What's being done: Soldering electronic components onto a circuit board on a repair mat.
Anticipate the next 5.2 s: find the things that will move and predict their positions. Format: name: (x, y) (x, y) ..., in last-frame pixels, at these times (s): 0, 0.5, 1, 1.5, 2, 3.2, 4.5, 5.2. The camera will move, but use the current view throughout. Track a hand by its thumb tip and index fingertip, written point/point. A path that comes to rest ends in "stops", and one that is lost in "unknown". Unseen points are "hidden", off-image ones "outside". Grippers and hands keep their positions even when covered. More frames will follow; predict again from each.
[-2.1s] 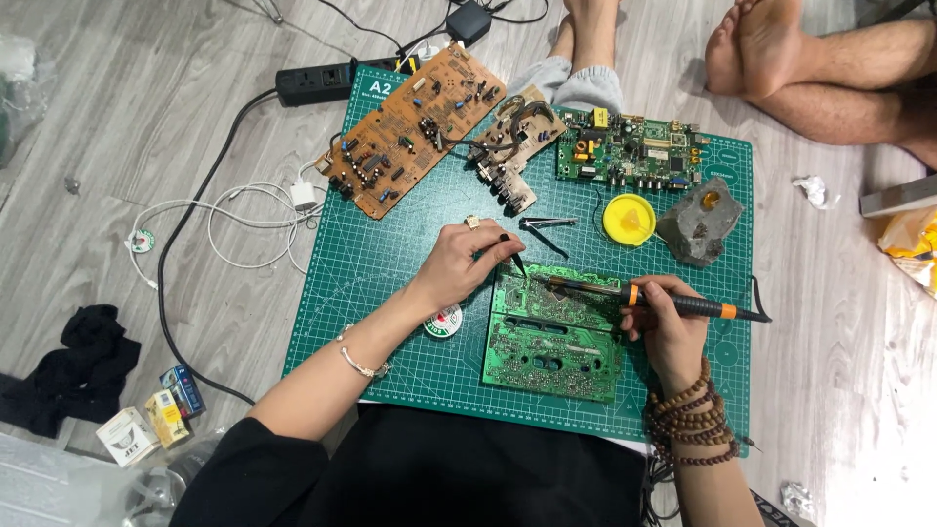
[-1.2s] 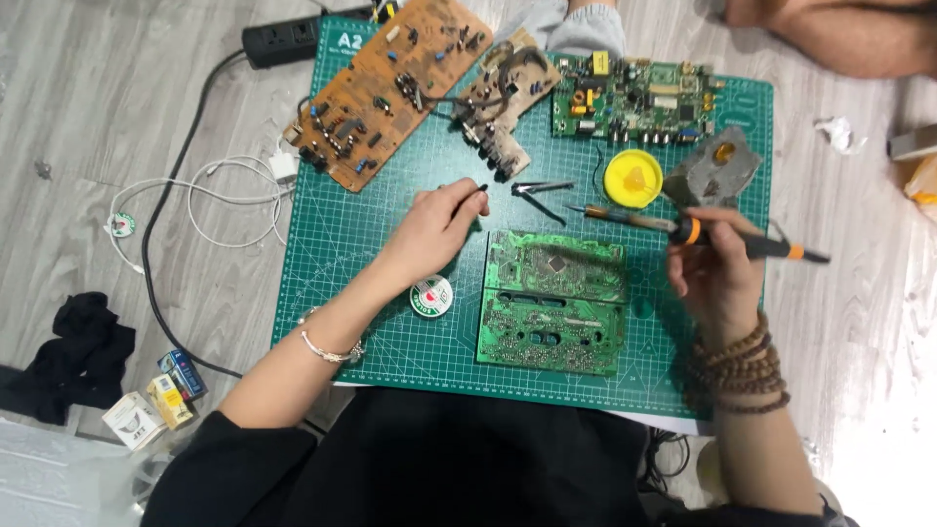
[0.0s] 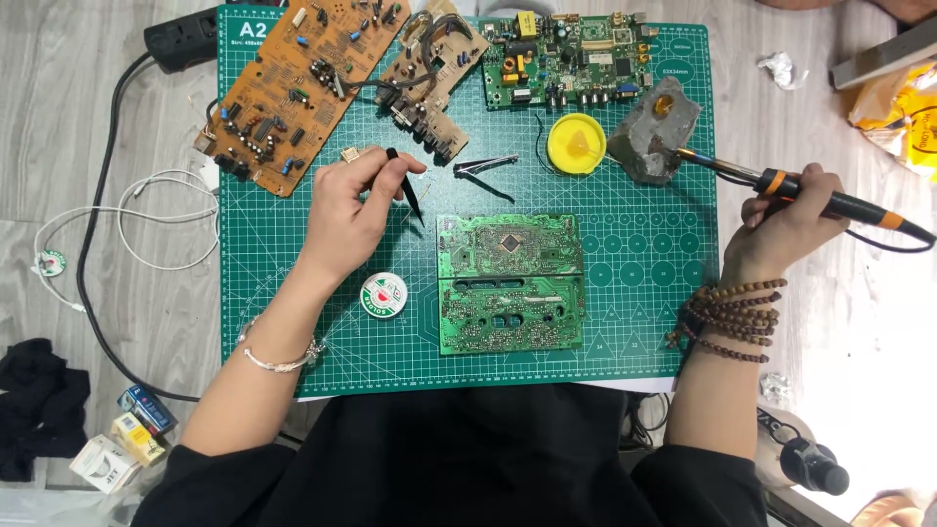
black and orange soldering iron: (785, 184) (774, 186) (611, 216) (637, 223) (809, 238) hidden (925, 315) (911, 342)
black tweezers: (406, 186) (412, 191) (430, 200) (430, 194) (423, 193) (291, 218) (293, 358) (292, 351)
green circuit board with slots: (509, 284) (509, 284) (502, 279) (503, 271) (509, 290) (602, 506) outside outside
left hand: (406, 163)/(421, 176) (402, 175)/(422, 185) (444, 207)/(429, 216) (444, 197)/(436, 208) (452, 207)/(475, 193) (369, 236)/(433, 195) (392, 381)/(486, 291) (386, 374)/(476, 299)
right hand: (824, 172)/(812, 181) (813, 175)/(786, 189) (634, 197)/(609, 198) (665, 211)/(635, 210) (875, 249)/(824, 226) outside outside outside/(922, 269)

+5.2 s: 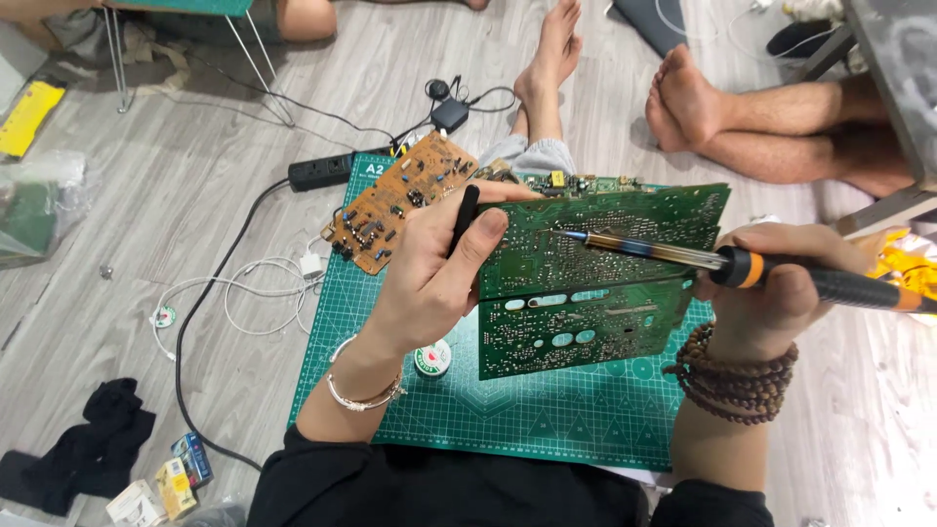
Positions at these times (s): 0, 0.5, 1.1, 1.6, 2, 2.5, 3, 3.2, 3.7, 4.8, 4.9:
black and orange soldering iron: (747, 269) (742, 279) (730, 274) (717, 260) (691, 259) stops
green circuit board with slots: (589, 283) (591, 317) (578, 301) (562, 295) (565, 282) stops
right hand: (799, 286)/(751, 244) (779, 287)/(733, 250) (774, 277)/(728, 247) (755, 258)/(719, 243) (716, 255)/(693, 240) (714, 253)/(687, 241) (712, 252)/(689, 238) (716, 251)/(690, 240) stops

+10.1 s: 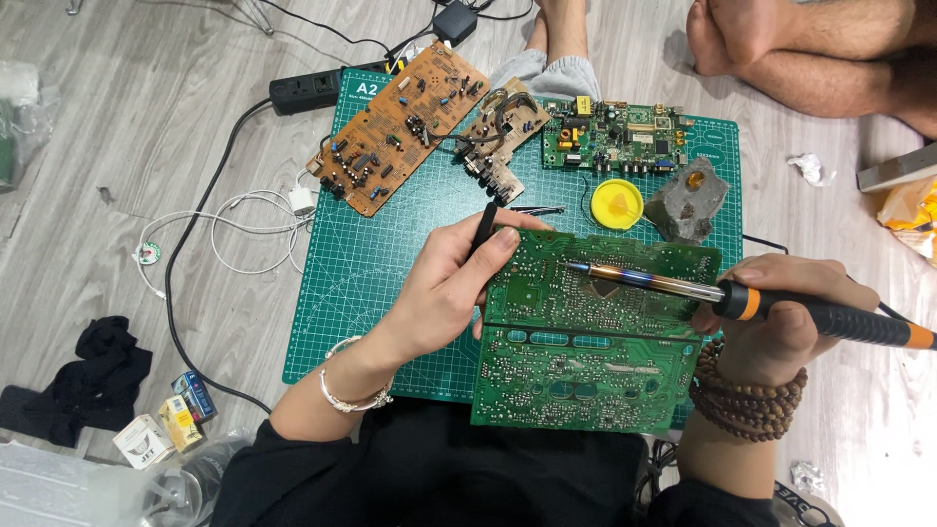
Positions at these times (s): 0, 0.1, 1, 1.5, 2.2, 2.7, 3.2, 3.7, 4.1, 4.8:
black and orange soldering iron: (750, 303) (749, 303) (777, 265) (775, 252) (735, 276) (797, 259) (795, 261) (791, 262) (767, 265) (712, 252)
black tweezers: (485, 227) (484, 228) (508, 228) (502, 230) (468, 225) (479, 216) (480, 220) (480, 221) stops
green circuit board with slots: (593, 331) (592, 331) (562, 302) (551, 312) (537, 310) stops
left hand: (511, 241)/(544, 233) (510, 241)/(543, 233) (525, 231)/(528, 242) (502, 242)/(500, 259) (483, 195)/(486, 218) (488, 198)/(490, 218) (489, 201)/(491, 220) (491, 202)/(491, 220) (492, 202)/(492, 222) (489, 199)/(497, 227)
right hand: (791, 315)/(751, 280) (792, 318)/(751, 280) (820, 250)/(786, 245) (800, 242)/(785, 241) (765, 257)/(751, 269) (834, 245)/(830, 263) (833, 247)/(823, 263) (832, 249)/(820, 263) (794, 247)/(784, 256) (723, 233)/(711, 245)

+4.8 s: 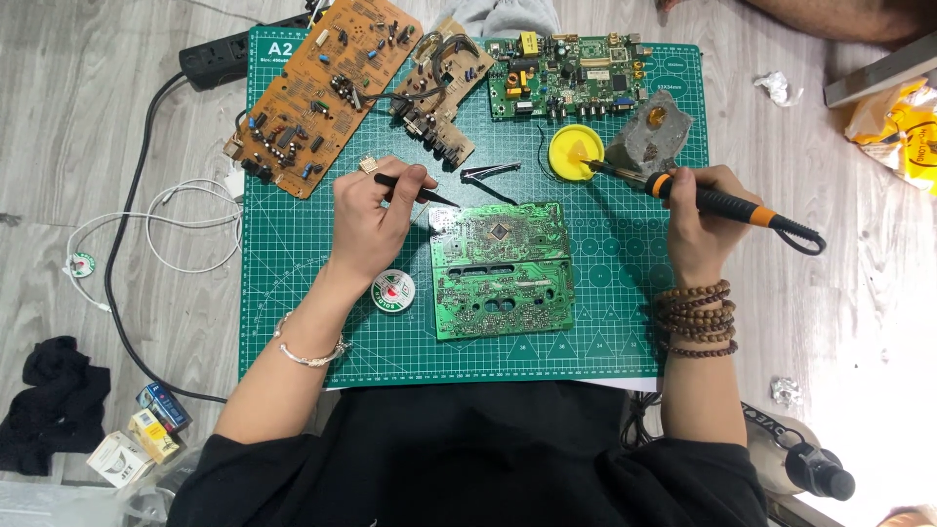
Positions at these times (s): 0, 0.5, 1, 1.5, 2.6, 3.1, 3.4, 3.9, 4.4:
black and orange soldering iron: (674, 189) (670, 185) (671, 187) (768, 189) (770, 179) (777, 182) (773, 182) stops
right hand: (682, 167)/(673, 181) (676, 165)/(668, 179) (679, 164)/(669, 179) (801, 169)/(795, 180) (796, 163)/(786, 180) (801, 169)/(791, 181) (797, 170)/(787, 181) (798, 170)/(790, 182) (792, 165)/(793, 182)

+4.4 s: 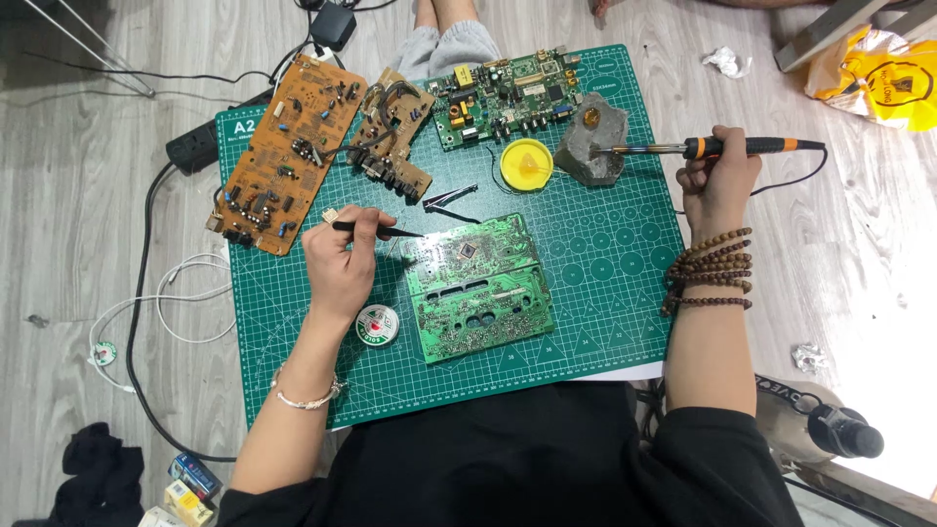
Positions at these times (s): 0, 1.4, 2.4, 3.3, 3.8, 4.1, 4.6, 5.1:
black and orange soldering iron: (707, 148) (711, 144) (709, 147) (706, 148) (703, 145) (685, 142) (656, 160) (649, 175)
black tweezers: (378, 230) (388, 226) (386, 227) (383, 234) (390, 237) (396, 241) (368, 232) (360, 223)
left hand: (367, 206)/(395, 224) (376, 202)/(402, 221) (373, 203)/(400, 224) (369, 210)/(397, 231) (390, 224)/(401, 228) (401, 232)/(407, 233) (369, 213)/(387, 227) (363, 209)/(374, 219)
right hand: (721, 126)/(729, 141) (722, 125)/(728, 138) (716, 123)/(718, 149) (713, 125)/(703, 146) (726, 126)/(704, 142) (715, 124)/(688, 136) (671, 134)/(674, 149) (668, 151)/(669, 163)

